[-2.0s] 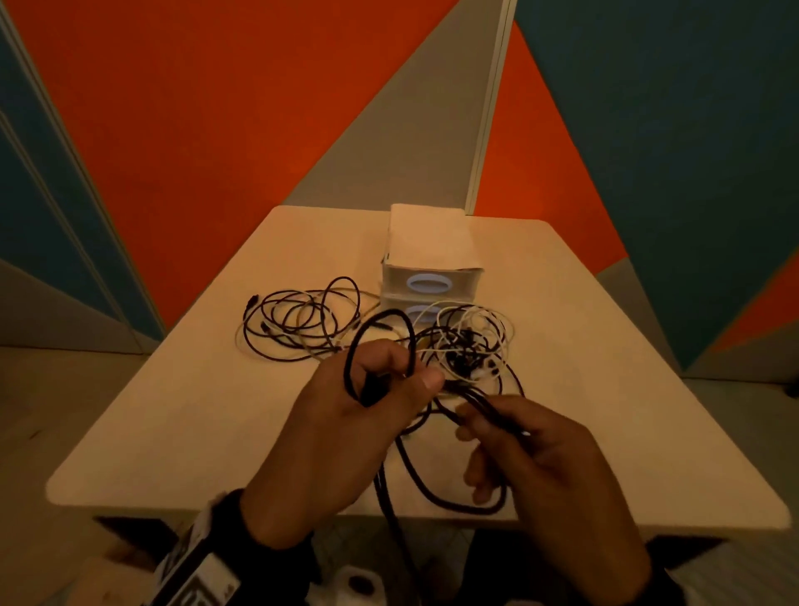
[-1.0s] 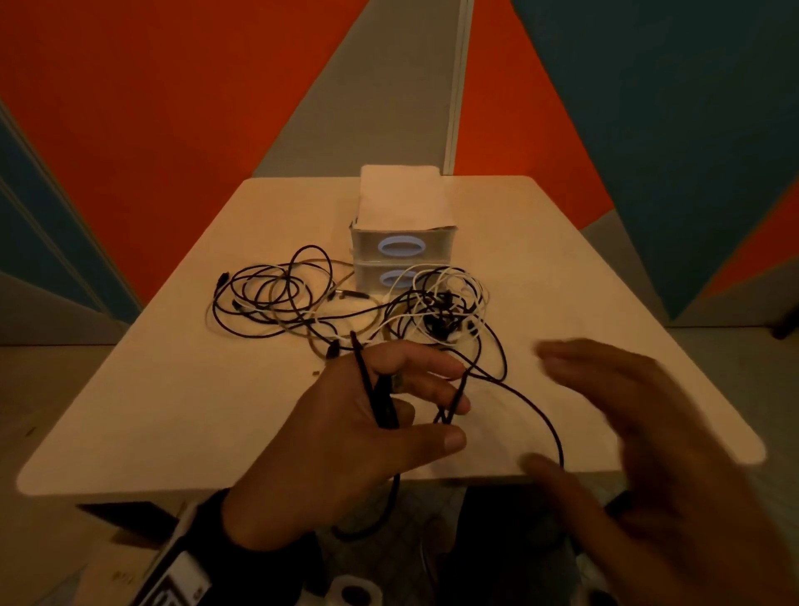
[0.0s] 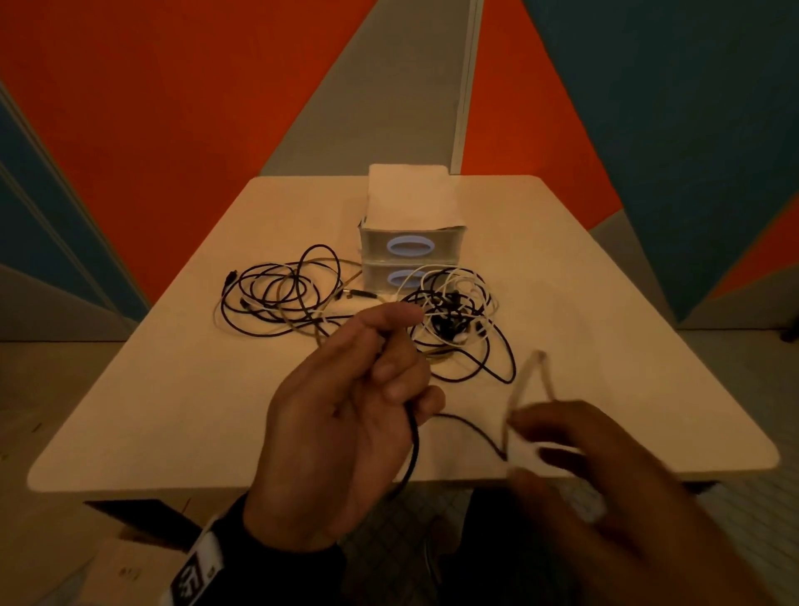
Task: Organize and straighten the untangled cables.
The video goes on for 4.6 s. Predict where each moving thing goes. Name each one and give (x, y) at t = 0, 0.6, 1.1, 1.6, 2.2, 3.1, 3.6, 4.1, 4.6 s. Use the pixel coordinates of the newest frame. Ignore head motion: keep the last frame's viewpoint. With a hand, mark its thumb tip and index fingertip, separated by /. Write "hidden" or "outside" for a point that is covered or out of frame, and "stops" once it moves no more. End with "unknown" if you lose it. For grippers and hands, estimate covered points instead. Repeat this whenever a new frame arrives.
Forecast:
thick black cable: (456, 420) (428, 408) (381, 445) (343, 475) (343, 495) (392, 448) (401, 441) (401, 447) (392, 447)
white cable: (365, 373) (365, 373) (365, 373) (365, 373) (342, 348) (392, 308) (378, 288) (378, 291) (375, 313)
left hand: (377, 335)/(419, 322) (385, 371)/(454, 373) unknown
right hand: (513, 500)/(490, 439) (423, 429)/(398, 459) unknown

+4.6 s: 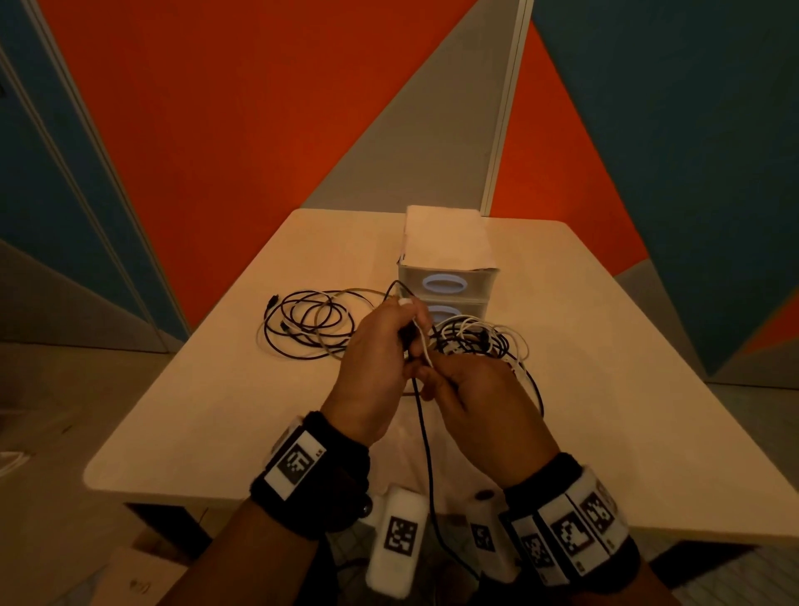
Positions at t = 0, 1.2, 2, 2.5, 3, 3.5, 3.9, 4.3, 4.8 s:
thick black cable: (429, 475) (372, 457) (395, 537) (404, 570) (379, 461) (387, 491) (388, 458) (356, 457) (374, 457)
white cable: (426, 347) (429, 361) (279, 306) (440, 351) (414, 288) (417, 304) (378, 284) (356, 259) (354, 209)
tangled bundle of cables: (474, 341) (452, 353) (452, 360) (465, 367) (458, 358) (452, 362) (452, 369) (462, 367) (439, 379)
left hand: (413, 307)/(424, 329) (163, 144)/(225, 199) unknown
right hand: (420, 365)/(411, 379) (461, 364)/(453, 383) (471, 356)/(455, 365) (465, 359)/(455, 373) (476, 334)/(457, 321) (456, 351)/(471, 336) (473, 359)/(486, 381) (490, 348)/(499, 344) (440, 351)/(438, 377)

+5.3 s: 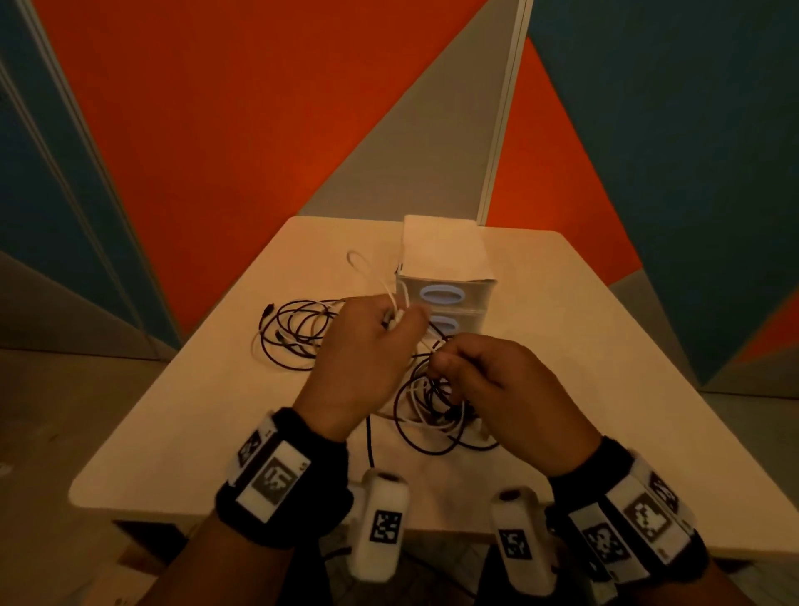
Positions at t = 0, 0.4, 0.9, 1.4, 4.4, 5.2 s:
thick black cable: (370, 447) (407, 473) (378, 478) (364, 476) hidden (422, 502)
white cable: (381, 282) (375, 285) (385, 270) (337, 236) hidden (476, 580)
thin black cable: hidden hidden hidden hidden (445, 374) (466, 387)
left hand: (426, 301)/(399, 346) (337, 211)/(332, 263) (301, 215)/(293, 260) (216, 149)/(215, 202) unknown
right hand: (440, 354)/(436, 382) (465, 380)/(453, 397) (480, 359)/(462, 373) (463, 414)/(449, 397) unknown

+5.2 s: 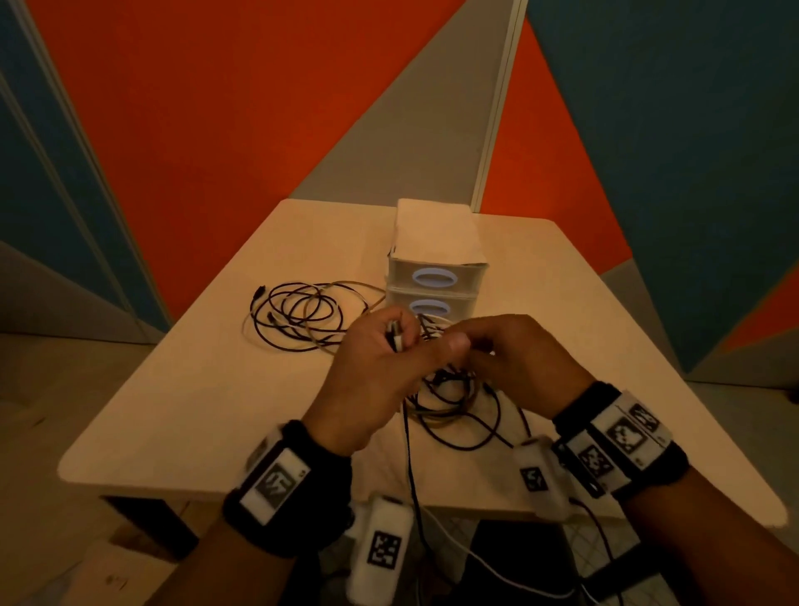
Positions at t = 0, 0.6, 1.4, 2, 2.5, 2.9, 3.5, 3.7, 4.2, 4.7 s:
thick black cable: (411, 475) (466, 447) (456, 412) (398, 405) (412, 412) (416, 402) (409, 418) (415, 422) (421, 418) (422, 431)
white cable: (462, 547) (445, 383) (432, 359) (382, 357) (392, 360) (391, 360) (392, 373) (393, 375) (392, 379) (396, 385)
thin black cable: (457, 370) (453, 327) (428, 316) (440, 312) (438, 290) (401, 258) (420, 266) (421, 262) (447, 242) (430, 239)
tangled bundle of cables: (447, 391) (447, 391) (447, 391) (439, 366) (438, 365) (437, 361) (433, 366) (432, 366) (432, 365) (434, 372)
left hand: (456, 340)/(405, 354) (479, 271)/(456, 291) (401, 237)/(408, 264) (430, 259)/(422, 275) (433, 264)/(416, 297) (356, 206)/(356, 241) (449, 285)/(440, 316) (436, 277)/(436, 305) (410, 235)/(411, 270) (444, 289)/(446, 310)
right hand: (459, 355)/(437, 348) (452, 303)/(470, 279) (431, 311)/(438, 345) (446, 308)/(452, 335) (446, 305)/(447, 331) (444, 323)/(450, 340) (449, 303)/(427, 298) (437, 314)/(437, 336) (442, 320)/(439, 335) (439, 321)/(435, 330)

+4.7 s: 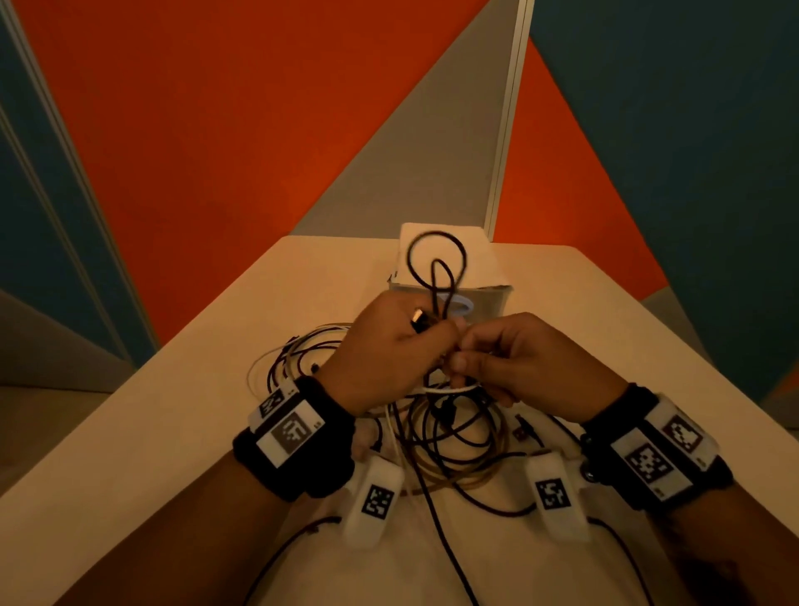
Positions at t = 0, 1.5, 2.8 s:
thick black cable: (436, 519) (440, 509) (440, 534)
white cable: (397, 447) (405, 440) (404, 469)
thin black cable: (439, 262) (388, 240) (435, 285)
left hand: (458, 314)/(461, 341) (430, 263)/(418, 305) (481, 323)/(490, 316)
right hand: (453, 357)/(448, 369) (447, 356)/(435, 334) (457, 358)/(440, 359)

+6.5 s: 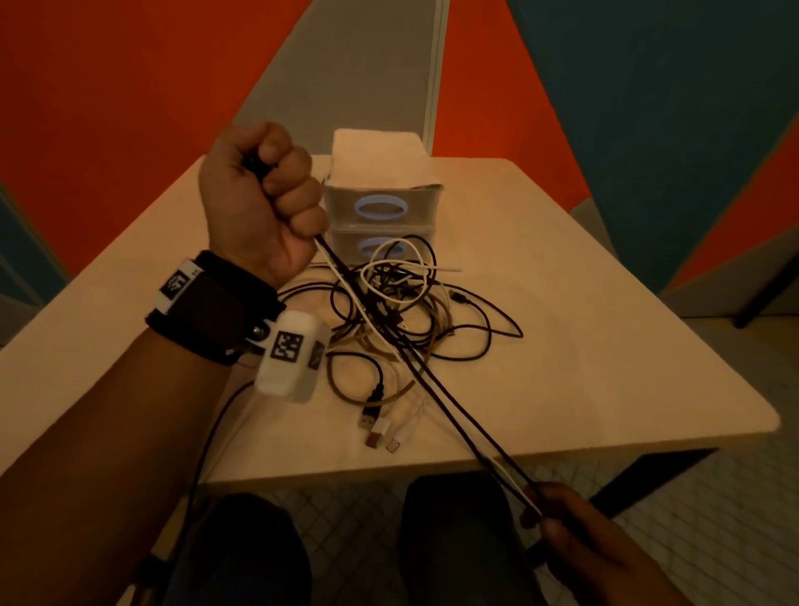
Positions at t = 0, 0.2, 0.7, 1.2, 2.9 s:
thick black cable: hidden (433, 402) (429, 409) (383, 398) hidden
white cable: hidden (410, 377) (398, 367) (410, 417) hidden
thin black cable: hidden (463, 408) (461, 420) (418, 398) hidden

